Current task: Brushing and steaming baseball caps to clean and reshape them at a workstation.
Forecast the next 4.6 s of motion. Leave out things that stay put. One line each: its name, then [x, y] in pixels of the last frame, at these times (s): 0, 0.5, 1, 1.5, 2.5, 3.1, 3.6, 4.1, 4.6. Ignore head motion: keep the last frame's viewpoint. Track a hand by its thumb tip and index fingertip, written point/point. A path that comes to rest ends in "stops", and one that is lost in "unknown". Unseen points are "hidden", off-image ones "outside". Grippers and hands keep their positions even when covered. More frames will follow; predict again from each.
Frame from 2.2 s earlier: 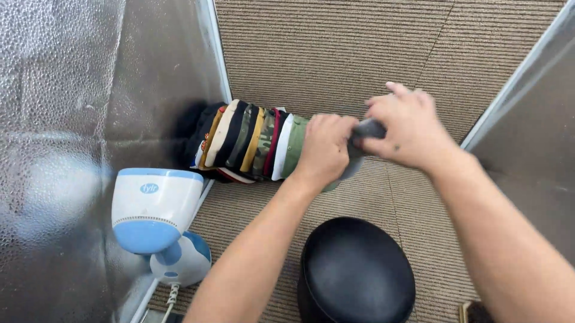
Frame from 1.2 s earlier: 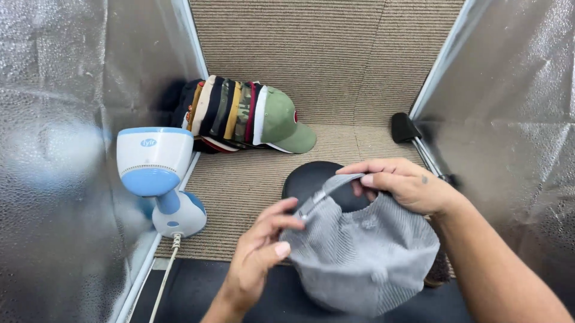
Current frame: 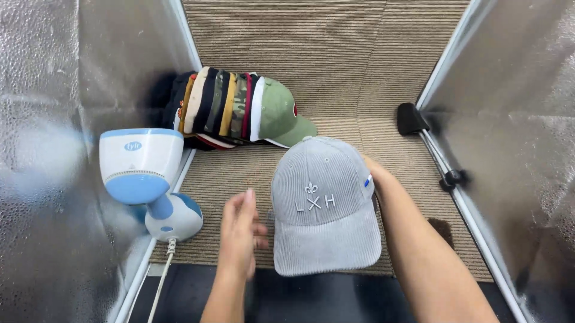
gray corduroy baseball cap: [323, 205] [329, 206] [332, 228] [332, 229] [332, 226] [330, 232] stops
left hand: [248, 193]/[254, 196] [296, 256]/[278, 232] [308, 279]/[288, 252] [265, 231]/[259, 210] [290, 168]/[295, 165] [306, 163]/[304, 158] [309, 172]/[309, 171] [309, 160]/[305, 164] [292, 247]/[293, 250]
right hand: [352, 156]/[348, 156] [381, 222]/[383, 204] [379, 250]/[382, 231] [408, 191]/[402, 180] [359, 174]/[351, 172] [353, 163]/[351, 166] [336, 171]/[332, 170] [340, 161]/[338, 162] [373, 248]/[373, 235]

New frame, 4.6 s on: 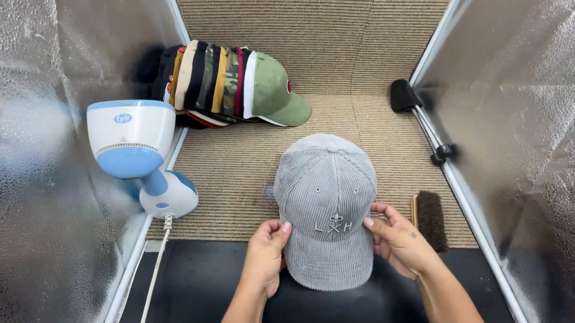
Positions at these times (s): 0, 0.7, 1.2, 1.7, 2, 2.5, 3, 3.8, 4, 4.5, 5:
gray corduroy baseball cap: [327, 209] [327, 260] [326, 272] [326, 271] [322, 274] [326, 273] [323, 299] [324, 304] stops
wooden bristle brush: [429, 222] [429, 222] [426, 223] [428, 169] [346, 247] [347, 182] [342, 179] [314, 210] [320, 200] [333, 179] [360, 195]
left hand: [288, 224]/[288, 227] [281, 286]/[283, 297] [274, 298]/[278, 303] [274, 297]/[278, 304] [274, 296]/[277, 304] [276, 295]/[278, 303] [368, 312]/[374, 294] [374, 310]/[364, 284] [373, 313]/[362, 290] stops
right hand: [367, 221]/[366, 209] [379, 277]/[376, 246] [415, 211]/[447, 194] [455, 191]/[468, 186] [385, 292]/[367, 254] [353, 182]/[350, 187] [344, 180]/[341, 170] [328, 230]/[315, 204] [344, 190]/[363, 207] [334, 184]/[347, 195] [364, 199]/[356, 185]

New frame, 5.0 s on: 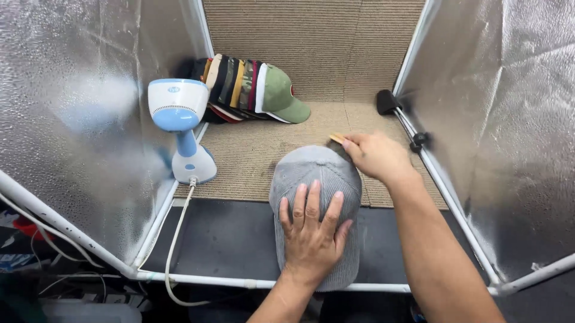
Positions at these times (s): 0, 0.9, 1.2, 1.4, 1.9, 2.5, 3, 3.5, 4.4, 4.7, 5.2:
wooden bristle brush: [344, 145] [373, 194] [377, 174] [356, 185] [370, 218] [333, 156] [348, 159] [365, 209] [366, 178] [370, 198] [340, 174]
left hand: [350, 219]/[340, 195] [349, 227]/[337, 197] [348, 228]/[337, 199] [347, 228]/[336, 199] [348, 228]/[335, 199] [345, 227]/[328, 202] stops
right hand: [346, 142]/[341, 140] [380, 199]/[382, 173] [388, 173]/[385, 155] [366, 195]/[362, 168] [375, 210]/[370, 206] [342, 167]/[338, 149] [359, 159]/[352, 149] [366, 201]/[357, 198] [365, 166]/[362, 180] [375, 191]/[369, 196] [335, 156]/[340, 168]

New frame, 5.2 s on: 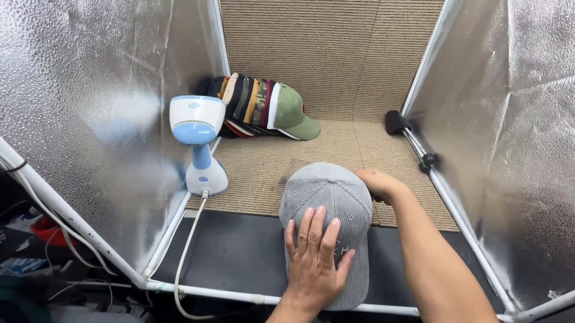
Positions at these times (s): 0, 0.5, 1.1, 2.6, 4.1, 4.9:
gray corduroy baseball cap: [326, 231] [326, 246] [324, 235] [329, 235] stops
wooden bristle brush: [351, 193] [313, 161] [307, 152] [312, 144] [304, 194] [319, 175]
left hand: [354, 250]/[338, 221] [329, 171]/[292, 141] [310, 164]/[299, 152] [315, 144]/[310, 143] [300, 207]/[293, 189] [318, 192]/[313, 174]
right hand: [346, 175]/[350, 187] [310, 218]/[318, 194] [325, 218]/[332, 194] [331, 218]/[336, 197] [327, 182]/[324, 172] [331, 214]/[353, 188]

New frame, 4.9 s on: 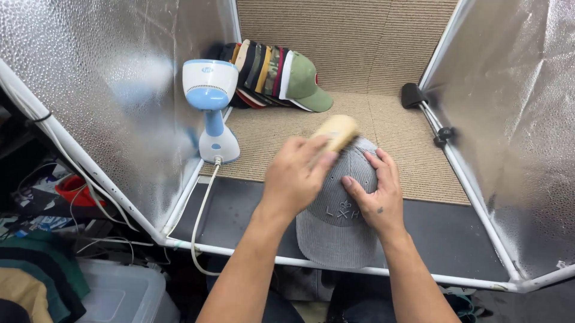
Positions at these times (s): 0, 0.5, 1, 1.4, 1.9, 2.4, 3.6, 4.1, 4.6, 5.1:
wooden bristle brush: [332, 139] [288, 163] [288, 175] [309, 137] [306, 141] [298, 141] [322, 132] [291, 178] [290, 177] [349, 216]
left hand: [331, 155]/[327, 138] [284, 164]/[278, 163] [282, 173]/[278, 180] [302, 146]/[300, 139] [301, 145]/[293, 143] [293, 139]/[286, 146] [311, 138]/[309, 135] [291, 194]/[279, 175] [292, 196]/[275, 177] [339, 228]/[343, 214]
right hand: [343, 179]/[365, 155] [342, 182]/[365, 155] [343, 181]/[365, 156] [344, 181]/[367, 155] [345, 180]/[368, 154] [344, 181]/[367, 155] [354, 177]/[367, 158] [334, 130]/[332, 129] [339, 132]/[335, 133] [342, 132]/[338, 137]

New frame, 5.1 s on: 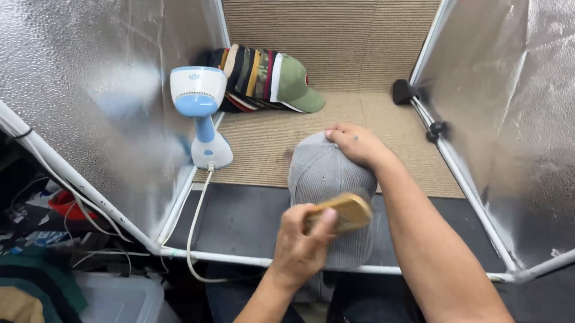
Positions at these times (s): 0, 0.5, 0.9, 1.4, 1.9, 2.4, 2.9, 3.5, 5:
wooden bristle brush: [338, 215] [308, 175] [334, 153] [312, 163] [304, 152] [299, 150] [279, 179] [337, 130] [345, 142]
left hand: [329, 228]/[331, 214] [311, 197]/[301, 174] [334, 175]/[328, 152] [317, 183]/[302, 160] [305, 170]/[296, 150] [303, 161]/[290, 149] [279, 182]/[276, 187] [332, 139]/[324, 131] [340, 151]/[333, 131]
right hand: [329, 132]/[326, 137] [331, 134]/[325, 133] [332, 135]/[327, 130] [330, 134]/[326, 131] [330, 132]/[326, 131] [333, 131]/[327, 130] [332, 130]/[328, 131] [335, 159]/[343, 152] [353, 167]/[358, 114]

